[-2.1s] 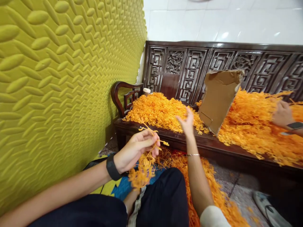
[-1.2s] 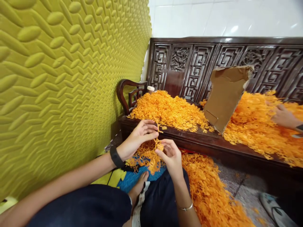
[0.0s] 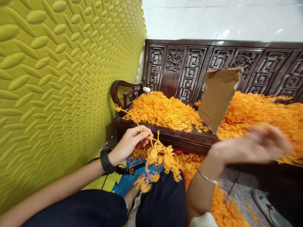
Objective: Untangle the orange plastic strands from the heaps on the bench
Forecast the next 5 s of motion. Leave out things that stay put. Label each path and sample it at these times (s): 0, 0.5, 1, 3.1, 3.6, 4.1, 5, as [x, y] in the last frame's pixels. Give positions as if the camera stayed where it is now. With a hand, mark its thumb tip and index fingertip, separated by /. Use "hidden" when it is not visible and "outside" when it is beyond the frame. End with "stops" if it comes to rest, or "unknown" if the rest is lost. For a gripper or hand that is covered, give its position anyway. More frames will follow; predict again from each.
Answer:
small bunch of orange plastic strands: [159, 154] [148, 134] [157, 159] hidden hidden hidden hidden
tangled bunch of orange plastic strands: hidden hidden hidden [174, 167] [172, 164] [164, 147] [160, 150]
left hand: [151, 131]/[151, 138] [146, 128]/[152, 125] [150, 139]/[158, 128] [165, 171]/[165, 172] [166, 170]/[167, 169] [166, 149]/[161, 155] [158, 153]/[155, 159]

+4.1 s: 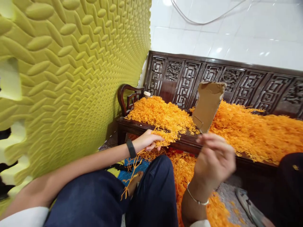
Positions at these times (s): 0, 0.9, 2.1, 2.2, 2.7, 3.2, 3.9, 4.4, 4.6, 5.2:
tangled bunch of orange plastic strands: [163, 138] [160, 142] [157, 140] [157, 140] [155, 141] [154, 141] [155, 140] [155, 134] [155, 134] [159, 139]
left hand: [165, 140]/[161, 144] [158, 144]/[155, 149] [155, 142]/[153, 146] [155, 142]/[153, 146] [154, 143]/[151, 147] [154, 142]/[151, 146] [155, 141]/[153, 145] [156, 135]/[151, 140] [155, 136]/[151, 141] [159, 140]/[156, 143]
right hand: [200, 143]/[204, 133] [179, 135]/[178, 130] [171, 117]/[165, 118] [167, 123]/[165, 123] [206, 101]/[206, 100] [163, 120]/[157, 121] [213, 101]/[215, 99] [165, 123]/[160, 121] [163, 123]/[162, 122] [180, 114]/[178, 112]

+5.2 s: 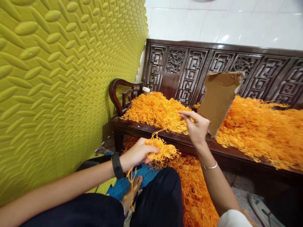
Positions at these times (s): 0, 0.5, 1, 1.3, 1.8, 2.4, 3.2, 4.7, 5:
tangled bunch of orange plastic strands: [159, 149] [155, 141] [153, 141] [149, 141] [150, 139] [149, 136] [141, 129] [137, 130] [139, 135]
left hand: [159, 152]/[155, 156] [155, 143]/[151, 152] [154, 143]/[150, 150] [152, 144]/[148, 151] [151, 140]/[147, 147] [155, 139]/[153, 149] [146, 131]/[143, 144] [142, 133]/[138, 147] [144, 136]/[138, 148]
right hand: [186, 114]/[183, 112] [175, 114]/[180, 106] [166, 134]/[167, 137] [210, 107]/[209, 109] [167, 120]/[163, 123] [177, 116]/[178, 118] [163, 107]/[163, 111] [161, 104]/[161, 110] [173, 103]/[173, 102]

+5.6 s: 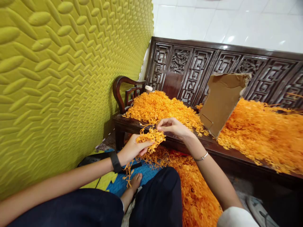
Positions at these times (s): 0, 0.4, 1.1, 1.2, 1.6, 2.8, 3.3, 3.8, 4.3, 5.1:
tangled bunch of orange plastic strands: [151, 138] [148, 132] [151, 135] [150, 134] [148, 130] [136, 123] [148, 130] [148, 130] [152, 139] [148, 134]
left hand: [155, 141]/[146, 151] [152, 136]/[143, 148] [154, 138]/[147, 147] [154, 138]/[146, 148] [153, 130]/[146, 143] [144, 125]/[139, 137] [150, 133]/[146, 142] [150, 133]/[145, 142] [152, 143]/[142, 154] [149, 134]/[147, 143]
right hand: [157, 130]/[158, 131] [172, 118]/[173, 120] [168, 127]/[167, 127] [169, 128]/[170, 129] [169, 114]/[171, 116] [146, 135]/[148, 133] [165, 133]/[164, 136] [203, 113]/[202, 109] [155, 133]/[150, 130] [187, 105]/[187, 102]

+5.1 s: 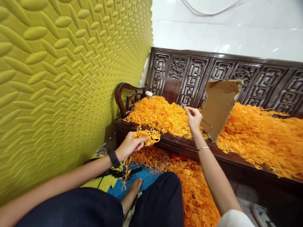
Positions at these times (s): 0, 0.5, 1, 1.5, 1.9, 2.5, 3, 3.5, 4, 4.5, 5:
tangled bunch of orange plastic strands: [147, 136] [149, 138] [149, 140] [150, 143] [144, 137] [139, 133] [137, 135] [148, 137] [150, 141] [144, 136] [145, 139]
left hand: [149, 136]/[147, 144] [151, 140]/[148, 146] [152, 141]/[143, 150] [154, 145]/[145, 152] [146, 138]/[138, 145] [141, 134]/[139, 141] [145, 134]/[139, 142] [152, 139]/[143, 147] [155, 143]/[146, 151] [147, 137]/[144, 145] [149, 139]/[144, 146]
right hand: [185, 109]/[185, 106] [155, 134]/[149, 134] [161, 139]/[160, 138] [157, 142]/[160, 142] [207, 112]/[209, 110] [156, 132]/[156, 127] [149, 135]/[152, 134] [162, 131]/[164, 133] [165, 134]/[167, 136] [211, 119]/[213, 119] [159, 140]/[155, 140]

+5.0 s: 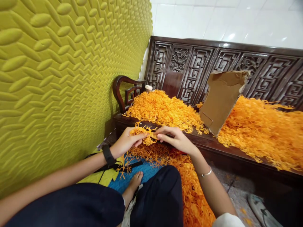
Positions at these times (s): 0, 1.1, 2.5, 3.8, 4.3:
tangled bunch of orange plastic strands: [144, 134] [143, 136] [143, 130] [163, 157] [147, 133]
left hand: [148, 134]/[143, 141] [150, 136]/[144, 142] [147, 129]/[148, 137] [164, 159]/[157, 164] [150, 136]/[144, 143]
right hand: [159, 135]/[155, 135] [164, 146]/[164, 142] [154, 140]/[150, 129] unknown

